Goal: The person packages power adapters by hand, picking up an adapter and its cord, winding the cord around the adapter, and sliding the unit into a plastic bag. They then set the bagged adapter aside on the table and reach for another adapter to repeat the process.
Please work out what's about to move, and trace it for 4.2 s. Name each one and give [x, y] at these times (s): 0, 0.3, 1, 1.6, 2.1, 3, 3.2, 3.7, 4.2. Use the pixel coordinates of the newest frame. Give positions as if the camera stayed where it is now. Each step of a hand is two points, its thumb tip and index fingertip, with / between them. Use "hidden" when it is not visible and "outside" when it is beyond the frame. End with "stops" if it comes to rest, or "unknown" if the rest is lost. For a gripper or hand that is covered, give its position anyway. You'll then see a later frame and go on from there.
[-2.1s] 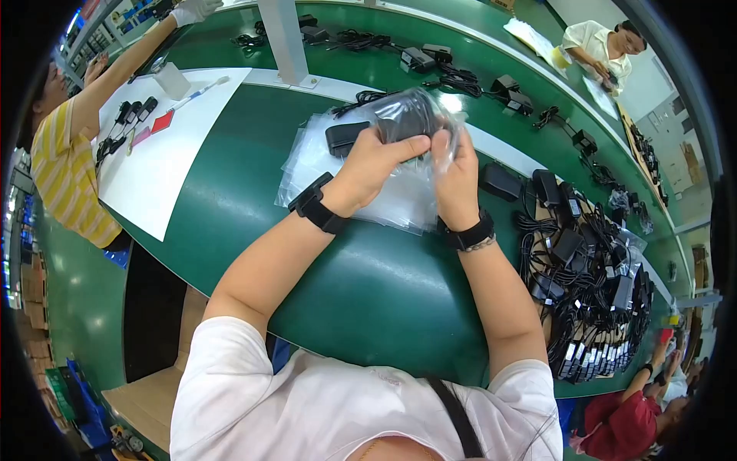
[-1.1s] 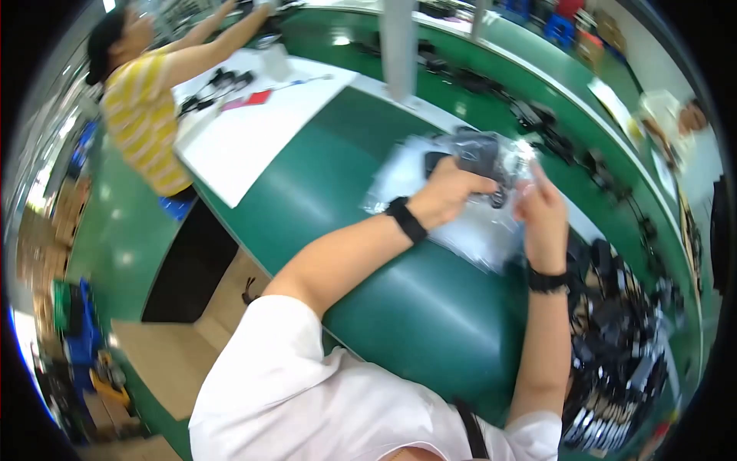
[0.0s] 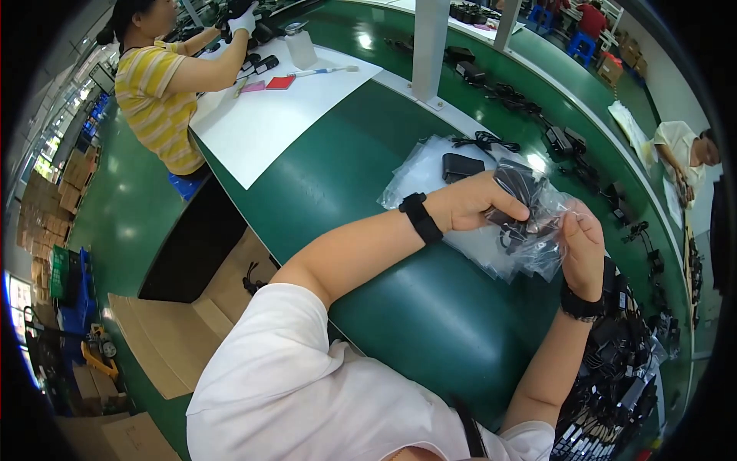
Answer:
black power adapter with cord: [515, 192] [509, 182] [496, 176] [542, 212] [538, 210] [644, 187] [627, 199] [633, 210] [633, 210]
clear plastic bag: [533, 216] [541, 198] [527, 178] [565, 191] [550, 188] [644, 184] [629, 197] [635, 208] [635, 208]
black power adapter with cord: [553, 129] [553, 129] [553, 129] [553, 129] [553, 129] [553, 129] [553, 129] [603, 167] hidden
left hand: [524, 210]/[538, 191] [521, 199]/[529, 174] [531, 200]/[534, 171] [531, 195]/[522, 192] [532, 179]/[530, 185] [415, 27]/[453, 26] [422, 14]/[458, 26] [382, 17]/[433, 20] [548, 130]/[547, 71]
right hand: [570, 209]/[556, 213] [584, 198]/[575, 208] [552, 189]/[528, 170] [557, 205]/[551, 192] [550, 207]/[537, 198] [639, 180]/[646, 178] [618, 194]/[627, 189] [590, 187]/[600, 179] [658, 121]/[656, 99]

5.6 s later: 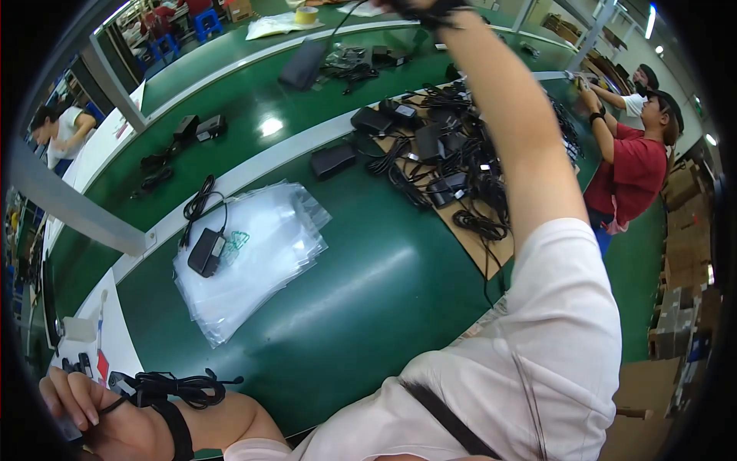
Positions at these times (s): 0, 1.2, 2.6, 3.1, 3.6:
black power adapter with cord: [303, 65] [534, 87] hidden hidden hidden
right hand: [329, 8]/[329, 14] [559, 86]/[549, 78] [455, 280]/[482, 286] [289, 316]/[332, 319] [313, 79]/[315, 100]

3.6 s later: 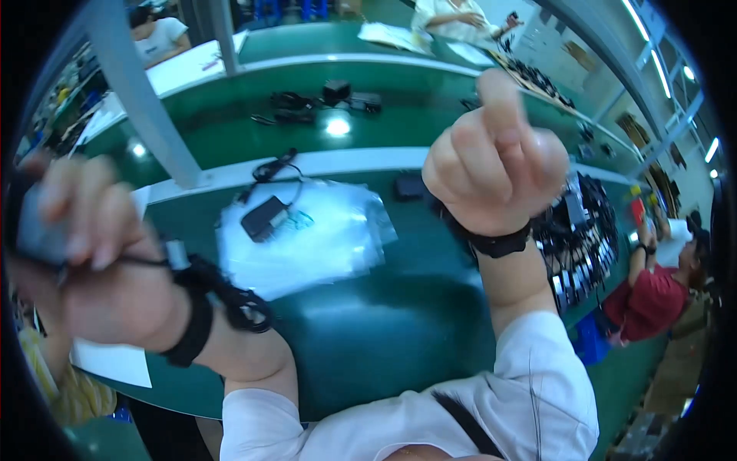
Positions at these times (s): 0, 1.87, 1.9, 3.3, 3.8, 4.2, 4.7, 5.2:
black power adapter with cord: [41, 221] [335, 120] [342, 124] [263, 107] [306, 121] [320, 118] [352, 118] [473, 98]
right hand: [519, 145]/[507, 157] [415, 103]/[404, 74] [413, 106]/[399, 77] [408, 115]/[416, 74] [415, 99]/[398, 86] [385, 122]/[361, 100] [356, 151]/[369, 113] [464, 74]/[453, 77]

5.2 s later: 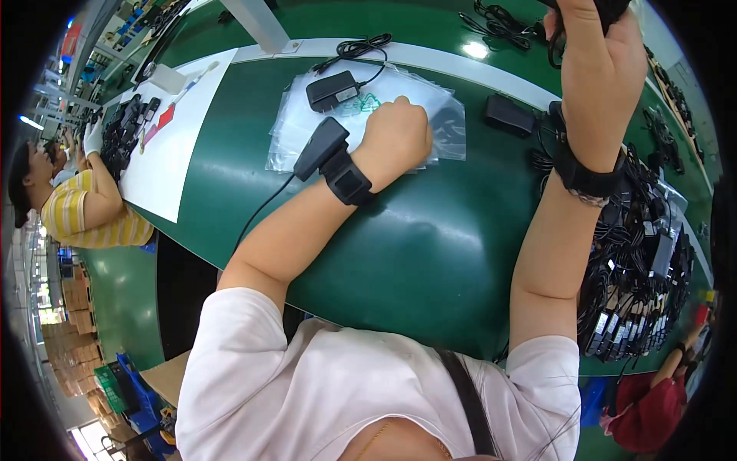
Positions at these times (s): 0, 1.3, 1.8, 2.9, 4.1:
black power adapter with cord: [593, 12] [393, 100] [410, 71] [379, 67] [340, 94]
clear plastic bag: [386, 121] [356, 114] [391, 51] [401, 72] [379, 108]
left hand: [427, 132]/[409, 125] [357, 72]/[362, 92] [412, 112]/[392, 116] [372, 75]/[388, 73] [365, 103]/[367, 88]
right hand: outside [395, 125]/[411, 84] [412, 91]/[403, 93] [381, 92]/[404, 46] [391, 115]/[378, 69]

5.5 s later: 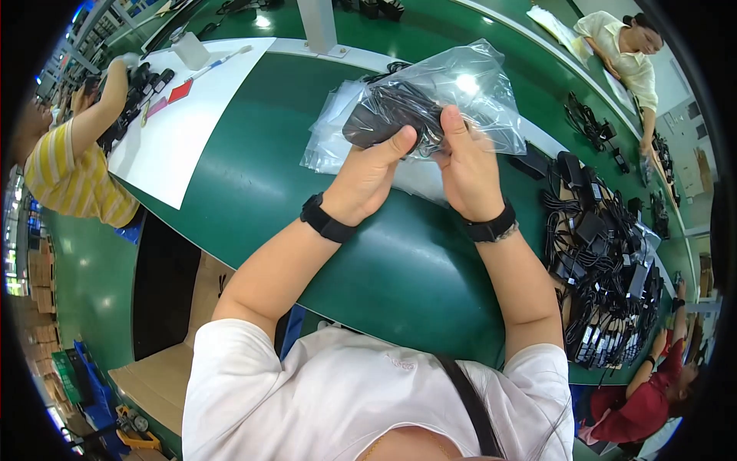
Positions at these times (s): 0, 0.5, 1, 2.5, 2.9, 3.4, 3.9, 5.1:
black power adapter with cord: [389, 119] [416, 147] [413, 158] hidden [554, 104] stops
clear plastic bag: [443, 101] [447, 116] [424, 139] [553, 103] stops
black power adapter with cord: hidden hidden hidden outside [561, 9] [589, 20] [548, 33] outside
black power adapter with cord: hidden hidden hidden [424, 12] [511, 54] [498, 45] [428, 185] [638, 223]
left hand: [416, 133]/[411, 104] [414, 129]/[414, 134] [402, 117]/[390, 138] [320, 119]/[313, 116] [337, 115]/[331, 115] [338, 118]/[333, 118] [521, 88]/[493, 26] outside/[460, 5]
right hand: [451, 110]/[432, 93] [442, 134]/[430, 117] [436, 144]/[425, 142] outside [563, 4]/[570, 2] [608, 19]/[606, 17] [587, 7]/outside [642, 154]/[634, 130]

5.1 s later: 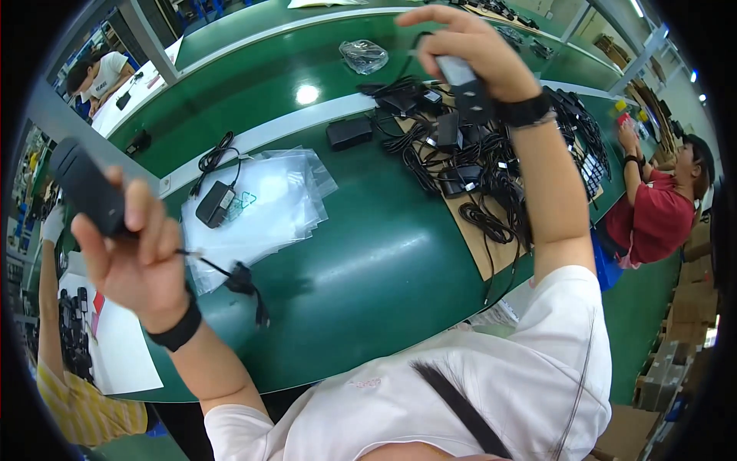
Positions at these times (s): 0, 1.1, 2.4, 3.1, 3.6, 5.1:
black power adapter with cord: [90, 188] [50, 295] hidden [66, 211] [142, 159] [127, 187]
black power adapter with cord: [465, 86] hidden hidden [505, 168] stops
left hand: [70, 239]/[113, 171] [51, 324]/[66, 248] unknown
right hand: [391, 35]/[371, 25] [389, 456]/[360, 457] [684, 180]/[670, 83] [212, 208]/[193, 136] [226, 113]/[212, 108] [220, 136]/[212, 170]

